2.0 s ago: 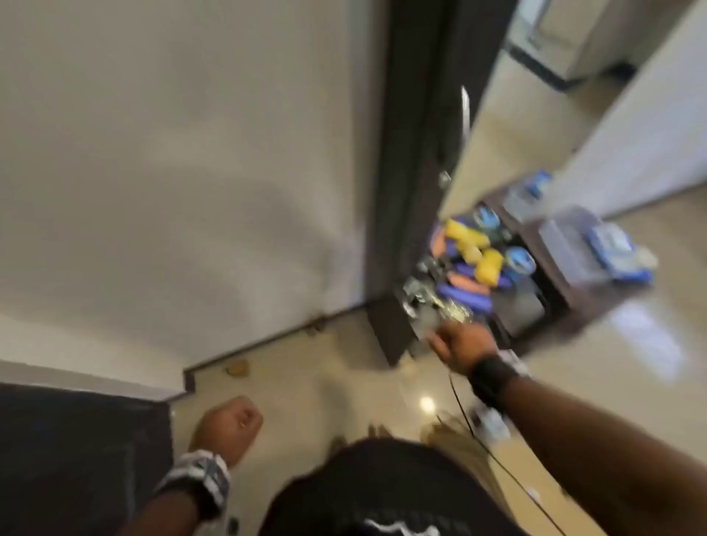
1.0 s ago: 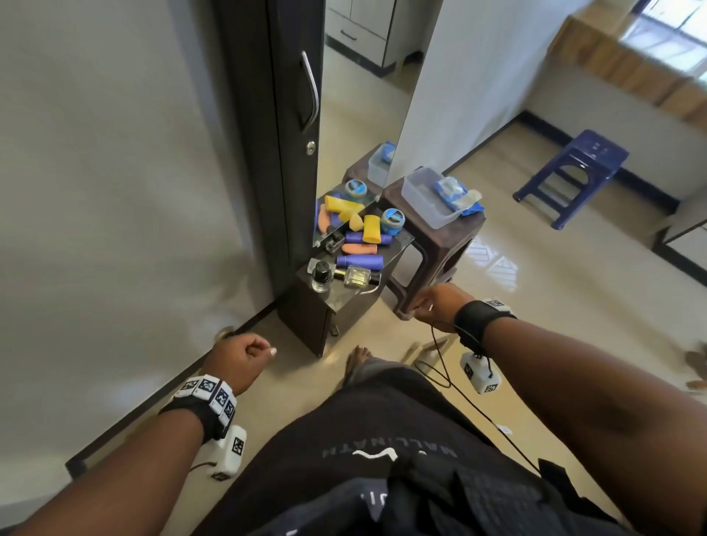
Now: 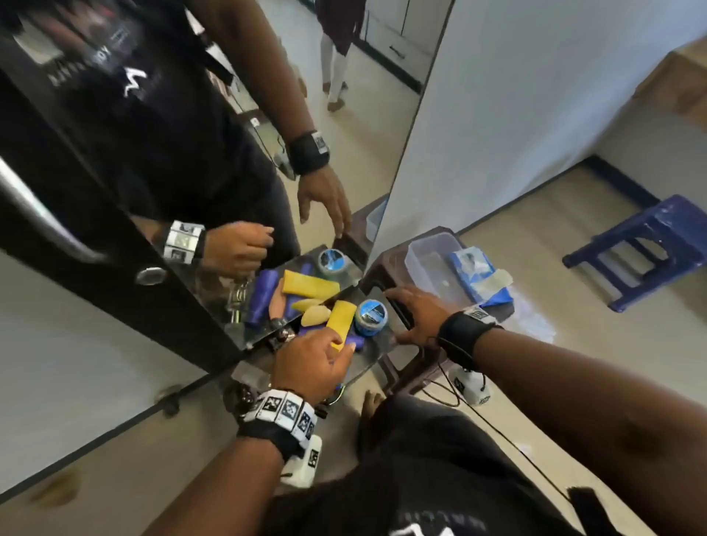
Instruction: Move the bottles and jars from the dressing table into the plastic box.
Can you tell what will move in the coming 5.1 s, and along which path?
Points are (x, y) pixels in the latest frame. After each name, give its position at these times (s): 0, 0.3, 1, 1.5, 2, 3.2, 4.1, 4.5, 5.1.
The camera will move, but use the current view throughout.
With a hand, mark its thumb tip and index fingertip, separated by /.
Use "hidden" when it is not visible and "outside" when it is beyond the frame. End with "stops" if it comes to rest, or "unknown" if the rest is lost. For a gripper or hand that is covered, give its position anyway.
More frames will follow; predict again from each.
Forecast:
round jar with blue lid: (371, 317) (371, 316) (480, 296) (474, 310) (478, 323) stops
flat bright yellow bottle: (340, 320) (340, 320) (340, 320) (340, 320) (340, 320) (353, 322) (474, 282) (460, 296) (458, 306)
clear plastic box: (441, 271) (441, 271) (441, 271) (441, 271) (443, 276) (463, 298) (468, 300) stops
left hand: (352, 346)/(338, 348) (359, 333)/(347, 344) (460, 355)/(443, 344) (463, 349)/(446, 333) (431, 350)/(415, 339) (343, 338)/(340, 319) (449, 334)/(426, 300) (442, 326)/(425, 291) (438, 347)/(424, 328)
right hand: (393, 340)/(385, 292) (370, 335)/(366, 290) (457, 295)/(479, 269) (451, 308)/(459, 287) (445, 324)/(453, 293) (423, 329)/(420, 320) (465, 286)/(468, 281) (458, 297)/(455, 290) (465, 297)/(462, 302)

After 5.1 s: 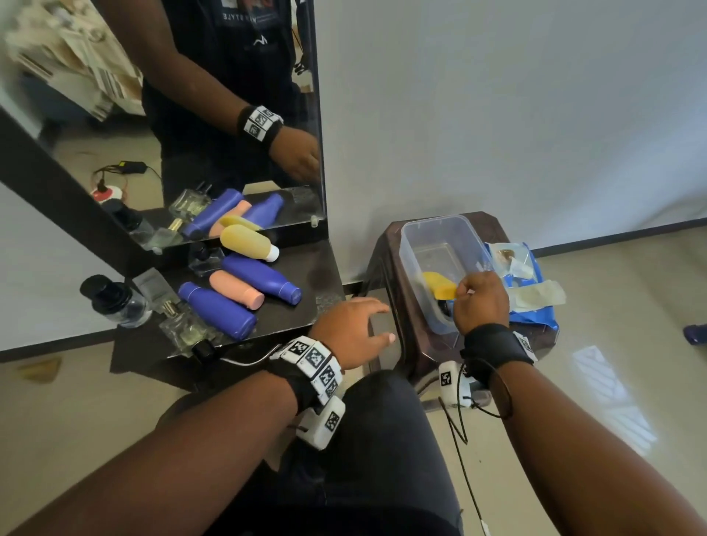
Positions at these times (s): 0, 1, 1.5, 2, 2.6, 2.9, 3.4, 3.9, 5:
flat bright yellow bottle: (441, 286) (418, 265) stops
purple plastic bottle: (261, 279) (239, 271) (279, 278) (353, 282) (451, 272) (437, 265) (429, 267) (423, 261) (433, 256)
small peach bottle: (236, 290) (236, 290) (236, 290) (236, 290) (236, 290) (236, 290) (229, 281) (228, 281) (316, 329)
left hand: (392, 334)/(389, 306) (289, 289)/(301, 282) (304, 296)/(320, 266) (361, 307)/(379, 282) (316, 321)/(304, 290) (296, 312)/(286, 286) (269, 322)/(280, 295) (254, 310)/(264, 310) (285, 345)/(283, 336)
right hand: (468, 289)/(460, 293) (431, 292)/(431, 286) (376, 287)/(372, 283) (348, 308)/(357, 262) (445, 256)/(439, 268) (442, 277)/(453, 268) (441, 293)/(447, 267) (418, 278)/(423, 271) (334, 327)/(331, 317)

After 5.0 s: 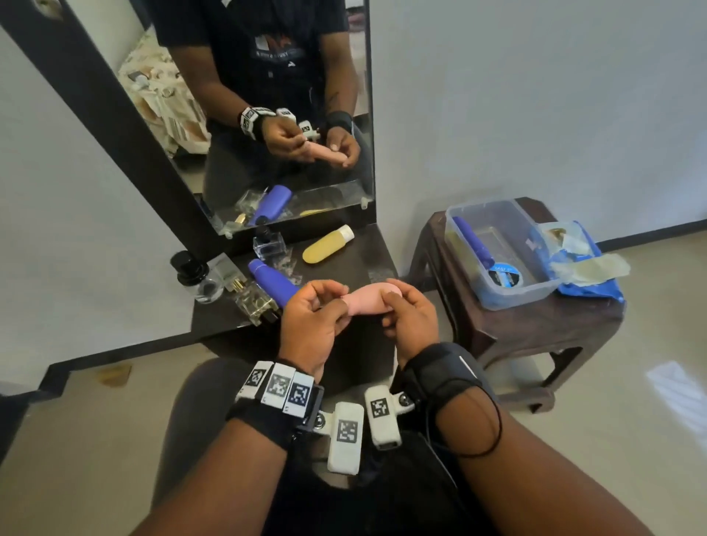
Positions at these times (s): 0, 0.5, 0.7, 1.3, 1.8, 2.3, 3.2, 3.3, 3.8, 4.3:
small peach bottle: (369, 298) (467, 290) (494, 265) (507, 244) (503, 227) stops
pale yellow bottle with white cap: (328, 244) (328, 244) (328, 244) (328, 244) (336, 242) (411, 254) (478, 239) (472, 238) stops
purple plastic bottle: (273, 283) (273, 283) (273, 283) (273, 283) (273, 283) (273, 283) (273, 283) (273, 283) (293, 291) (289, 281)
left hand: (344, 305)/(343, 293) (416, 335)/(413, 330) (414, 335)/(408, 331) (350, 295)/(330, 274) (342, 258)/(327, 234) (408, 265)/(417, 230) (343, 292)/(322, 260) (341, 297)/(319, 266) (319, 311)/(294, 260) (306, 313)/(298, 271)
right hand: (388, 294)/(384, 285) (493, 291)/(496, 287) (495, 287)/(517, 281) (505, 237)/(517, 235) (481, 240)/(480, 239) (448, 231)/(457, 222) (485, 243)/(501, 228) (479, 241)/(486, 232) (457, 241)/(459, 238) (447, 243)/(450, 240)

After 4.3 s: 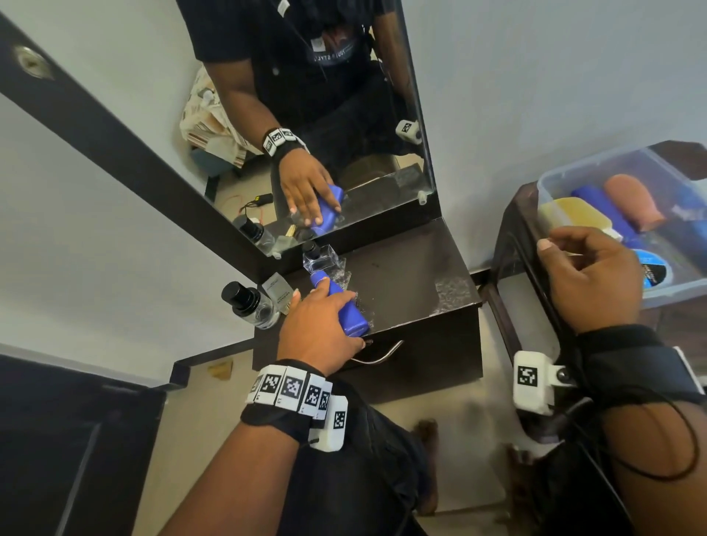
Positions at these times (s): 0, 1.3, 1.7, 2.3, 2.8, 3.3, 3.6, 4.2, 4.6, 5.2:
purple plastic bottle: (342, 306) (429, 255) (532, 203) (606, 204) (619, 200) stops
rectangular glass perfume bottle with black cap: (306, 328) (306, 328) (306, 328) (306, 328) (318, 325) (331, 322) (314, 322) (417, 299) (485, 291) (688, 209)
left hand: (367, 339)/(353, 289) (380, 239)/(396, 241) (458, 244)/(432, 223) (428, 291)/(418, 279) (375, 327)/(358, 309) (340, 338)/(338, 310) (335, 330)/(327, 302) (401, 292)/(399, 268) (444, 260)/(444, 257) (627, 287)/(624, 238)
right hand: (547, 239)/(551, 232) (501, 257)/(490, 238) (591, 218)/(582, 220) (616, 227)/(661, 213) (545, 239)/(548, 231) (528, 248)/(530, 236) (521, 252)/(521, 241) (434, 300)/(433, 264) (467, 299)/(488, 276) (658, 211)/(669, 223)

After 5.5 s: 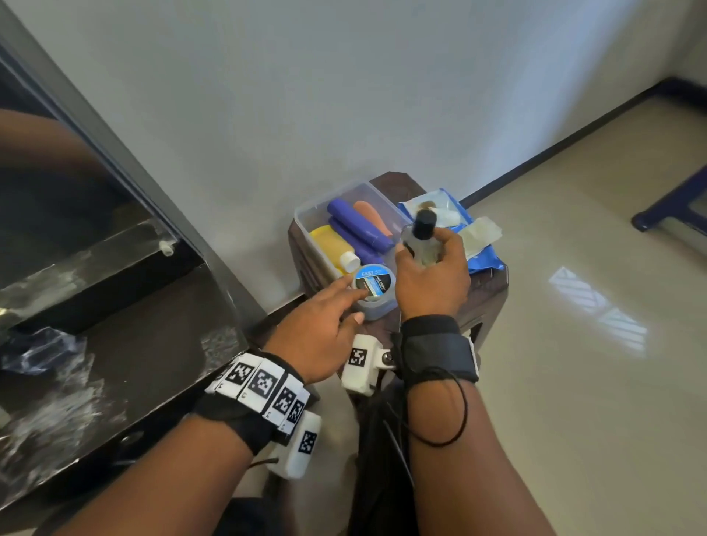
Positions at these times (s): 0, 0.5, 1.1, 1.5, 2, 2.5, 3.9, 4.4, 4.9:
rectangular glass perfume bottle with black cap: (422, 242) (408, 255) hidden hidden hidden (410, 263) stops
round glass perfume bottle with black cap: outside outside outside outside outside outside (370, 252) (355, 250) (355, 255)
left hand: (358, 313)/(366, 286) (342, 316)/(368, 291) (332, 330)/(329, 299) (33, 399)/outside outside outside (345, 319)/(356, 277) (332, 320)/(345, 281) (108, 374)/(93, 355)
right hand: (402, 244)/(427, 229) (395, 253)/(411, 240) (358, 247)/(369, 235) (252, 304)/(257, 291) (255, 313)/(263, 298) (225, 320)/(234, 282) (352, 254)/(367, 226) (336, 252)/(347, 238) (231, 320)/(232, 301)

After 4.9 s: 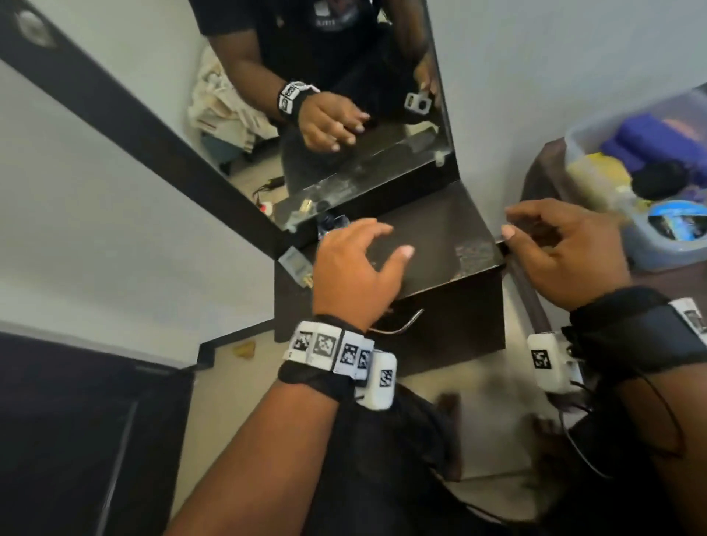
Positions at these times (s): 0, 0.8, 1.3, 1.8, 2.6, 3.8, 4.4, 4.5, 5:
frosted perfume bottle with gold cap: (297, 266) (305, 269) (338, 266) (628, 177) outside hidden outside stops
small square clear perfume bottle: (333, 225) (333, 225) (333, 225) (333, 225) (333, 225) (335, 233) (480, 292) (508, 273) (553, 213)
left hand: (408, 248)/(393, 233) (328, 265)/(303, 249) (345, 279)/(333, 252) (623, 169)/(609, 134) (622, 245)/(653, 205) (340, 247)/(331, 219) (488, 289)/(482, 267) (510, 261)/(505, 244) (543, 194)/(547, 189)
right hand: (510, 226)/(510, 209) (526, 229)/(522, 216) (521, 229)/(522, 211) (594, 183)/(600, 175) outside (643, 169)/(637, 175) (573, 195)/(573, 184) (544, 216)/(532, 209) (552, 234)/(545, 183)

